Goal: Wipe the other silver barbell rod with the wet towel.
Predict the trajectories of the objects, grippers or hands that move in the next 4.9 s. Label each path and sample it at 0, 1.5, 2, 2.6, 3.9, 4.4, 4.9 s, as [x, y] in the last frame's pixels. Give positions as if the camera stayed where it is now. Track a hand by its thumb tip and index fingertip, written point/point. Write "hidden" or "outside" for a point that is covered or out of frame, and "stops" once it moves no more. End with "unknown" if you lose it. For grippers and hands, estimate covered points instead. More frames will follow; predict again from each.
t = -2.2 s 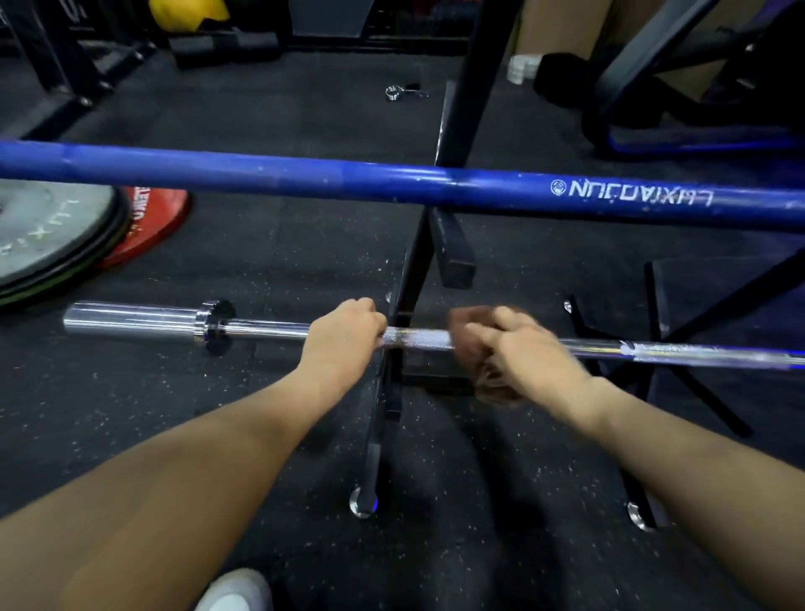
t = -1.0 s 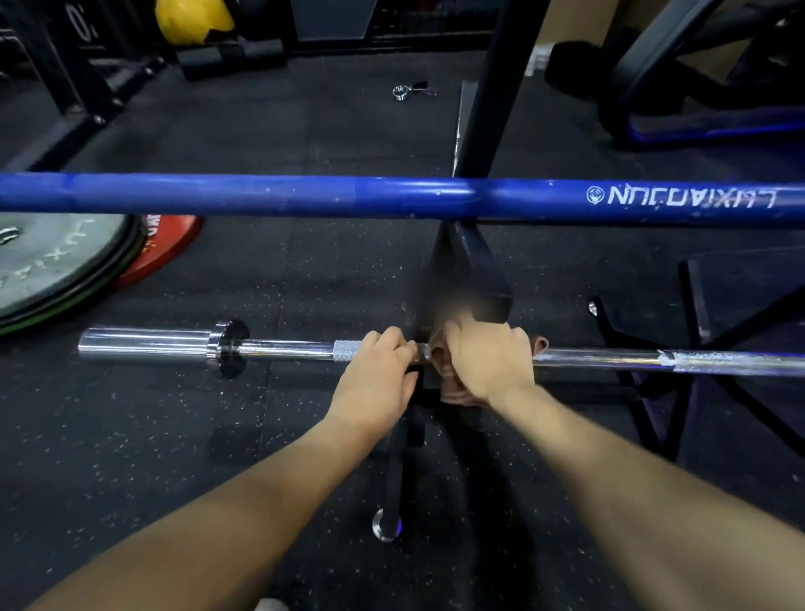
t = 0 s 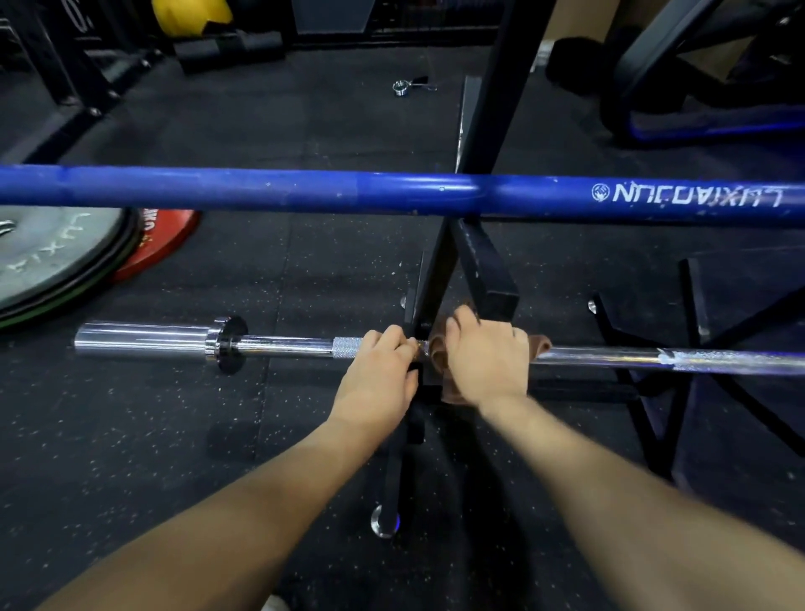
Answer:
brown towel: [472, 355] [476, 347] [496, 352] [483, 339] [514, 339] [569, 340] [539, 342]
left hand: [419, 359]/[419, 328] [424, 360]/[421, 339] [425, 360]/[421, 341] [418, 361]/[417, 353] [456, 360]/[449, 325] [481, 357]/[478, 326] [482, 359]/[479, 326]
right hand: [455, 318]/[460, 325] [449, 334]/[455, 332] [458, 341]/[462, 341] [448, 354]/[450, 330] [483, 359]/[489, 332] [547, 379]/[553, 336] [523, 379]/[523, 331]

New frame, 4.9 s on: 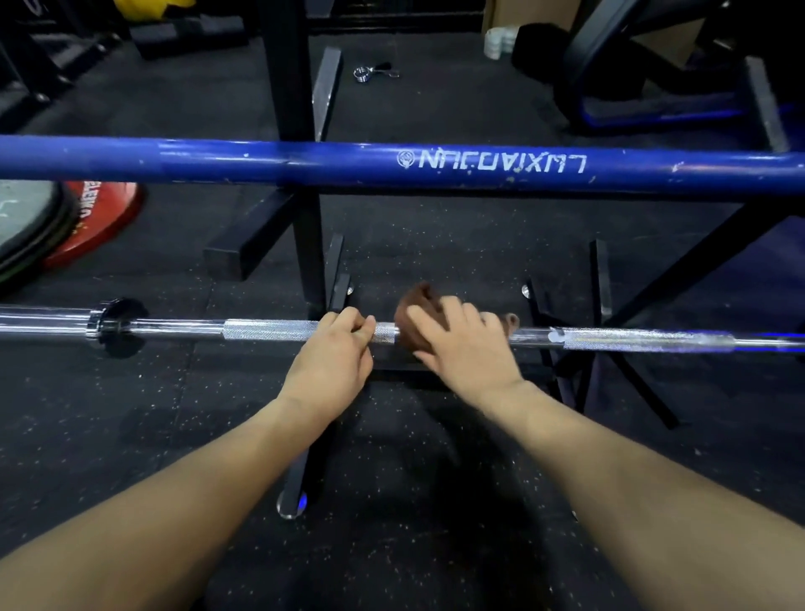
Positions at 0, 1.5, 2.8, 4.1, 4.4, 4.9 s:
brown towel: [438, 322] [530, 326] [544, 339] [534, 325] [530, 332] [505, 325]
left hand: [371, 338]/[374, 306] [455, 343]/[451, 301] [454, 328]/[443, 333] [458, 330]/[441, 328] [457, 333]/[445, 329] [448, 329]/[441, 321]
right hand: [422, 359]/[423, 312] [503, 337]/[507, 320] [532, 286]/[533, 304] [497, 339]/[508, 313] [505, 348]/[503, 301] [484, 348]/[480, 300]

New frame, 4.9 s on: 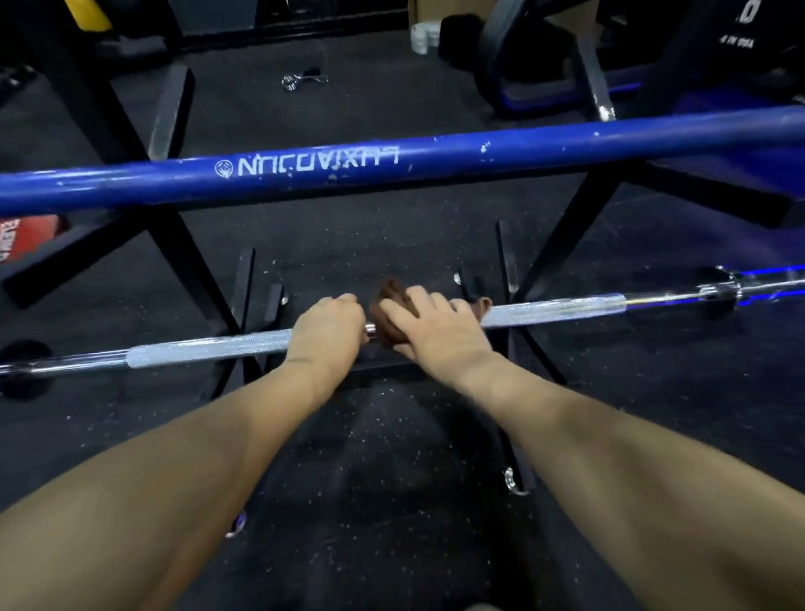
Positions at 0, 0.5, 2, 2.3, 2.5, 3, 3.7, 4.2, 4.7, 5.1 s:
brown towel: [413, 315] [439, 311] [485, 304] [470, 309] [476, 305] [480, 311] [465, 332] [505, 317] [516, 318] [545, 316]
left hand: [357, 326]/[349, 320] [363, 328]/[352, 325] [354, 326]/[358, 324] [383, 323]/[385, 317] [417, 324]/[412, 317] [418, 325]/[414, 317] [412, 319]/[410, 319] [409, 328]/[411, 319] [455, 327]/[468, 316] [477, 335]/[487, 322]
right hand: [395, 340]/[386, 293] [442, 353]/[428, 313] [463, 322]/[451, 283] [466, 333]/[436, 295] [468, 331]/[445, 287] [470, 330]/[453, 294] [429, 311]/[428, 295] [507, 321]/[477, 312] [525, 336]/[498, 323] [538, 330]/[525, 319]

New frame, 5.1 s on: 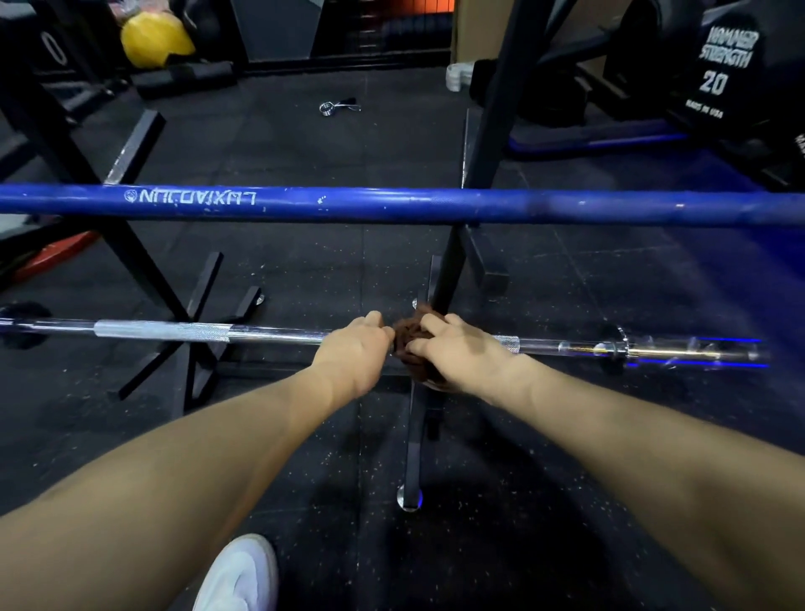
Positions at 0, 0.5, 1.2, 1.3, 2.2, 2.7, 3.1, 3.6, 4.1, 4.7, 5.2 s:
brown towel: [423, 345] [510, 344] [514, 352] [512, 358] [511, 358] [510, 352] [508, 349] [511, 342] [518, 340] [528, 345] [530, 350]
left hand: [368, 353]/[385, 344] [433, 349]/[432, 334] [445, 357]/[429, 331] [446, 356]/[429, 330] [445, 357]/[426, 330] [446, 356]/[427, 331] [448, 353]/[428, 333] [446, 352]/[427, 329] [456, 350]/[459, 320] [455, 355]/[462, 324] [455, 358]/[461, 323]
right hand: [410, 356]/[409, 345] [511, 377]/[487, 366] [464, 338]/[473, 330] [466, 319]/[471, 320] [467, 305]/[470, 314] [465, 318]/[475, 324] [469, 336]/[479, 336] [471, 332]/[481, 337] [478, 334]/[488, 333] [485, 320]/[492, 324] [498, 317]/[507, 326]

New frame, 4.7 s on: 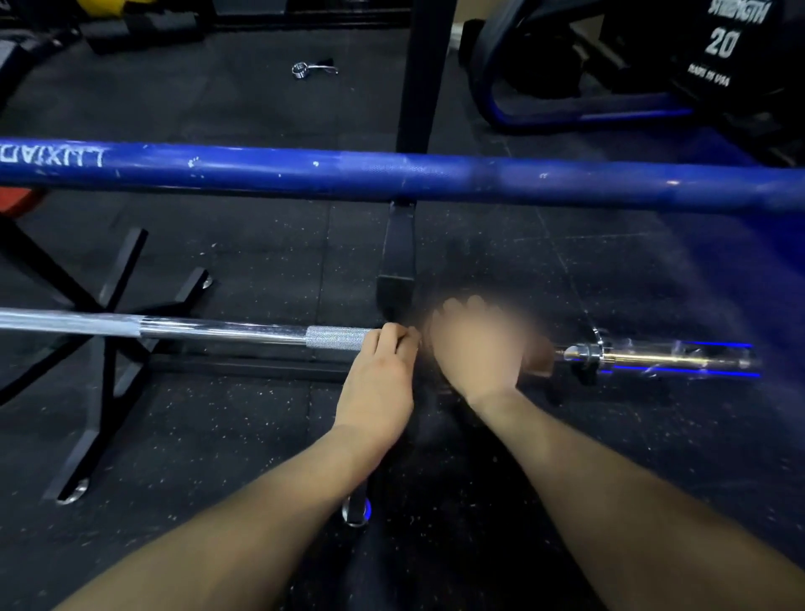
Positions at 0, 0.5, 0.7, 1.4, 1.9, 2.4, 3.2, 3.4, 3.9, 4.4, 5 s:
brown towel: [491, 345] [493, 351] [497, 349] [513, 343] [521, 345] [521, 342] [610, 418] [596, 420] [634, 402] [559, 406] [601, 327]
left hand: [404, 356]/[415, 320] [405, 360]/[415, 318] [404, 359]/[413, 316] [418, 372]/[427, 330] [419, 354]/[436, 322] [431, 347]/[434, 331] [551, 364]/[553, 372] [581, 333]/[589, 351] [559, 397]/[553, 398] [543, 360]/[548, 362] [457, 319]/[456, 300]
right hand: [442, 315]/[453, 319] [457, 312]/[469, 322] [476, 281]/[482, 295] [482, 340]/[498, 339] [494, 333]/[506, 328] [504, 365]/[501, 313] [616, 439]/[590, 371] [610, 412]/[615, 358] [663, 372]/[671, 325] [594, 411]/[565, 388] [576, 315]/[614, 273]

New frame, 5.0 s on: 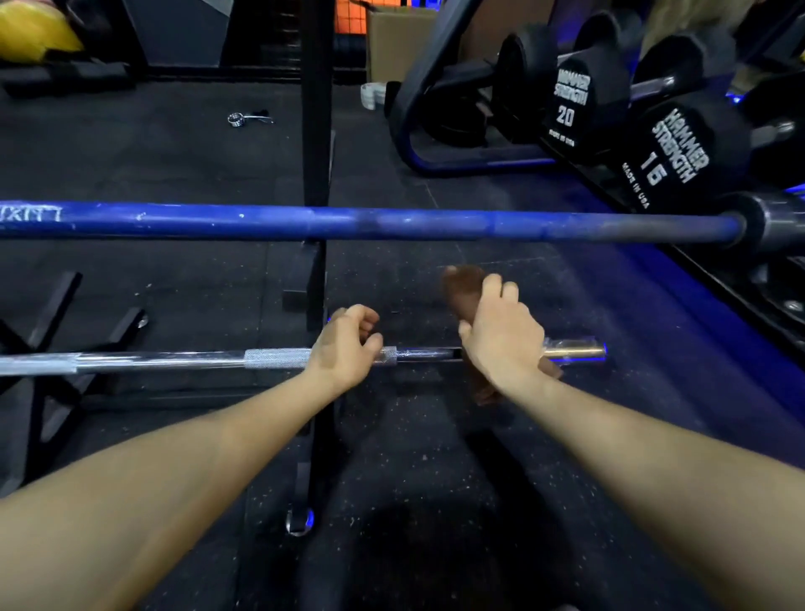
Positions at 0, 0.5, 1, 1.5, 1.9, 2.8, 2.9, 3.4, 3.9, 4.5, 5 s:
brown towel: [484, 330] [421, 376] [402, 368] [377, 376] [364, 378] [419, 361] [438, 349] [463, 357] [520, 373] [503, 351] [547, 342]
left hand: [374, 333]/[374, 318] [331, 359]/[336, 341] [329, 356]/[334, 351] [328, 355]/[337, 352] [326, 357]/[336, 355] [352, 350]/[363, 333] [359, 350]/[368, 331] [407, 359]/[416, 346] [449, 346]/[450, 326] [465, 357]/[463, 337] [484, 351]/[480, 323]
right hand: [465, 322]/[489, 288] [397, 359]/[416, 319] [397, 379]/[382, 340] [356, 360]/[360, 328] [347, 329]/[355, 328] [413, 366]/[403, 323] [439, 364]/[428, 322] [480, 379]/[455, 337] [518, 380]/[506, 336] [492, 328]/[503, 304] [538, 337]/[545, 306]

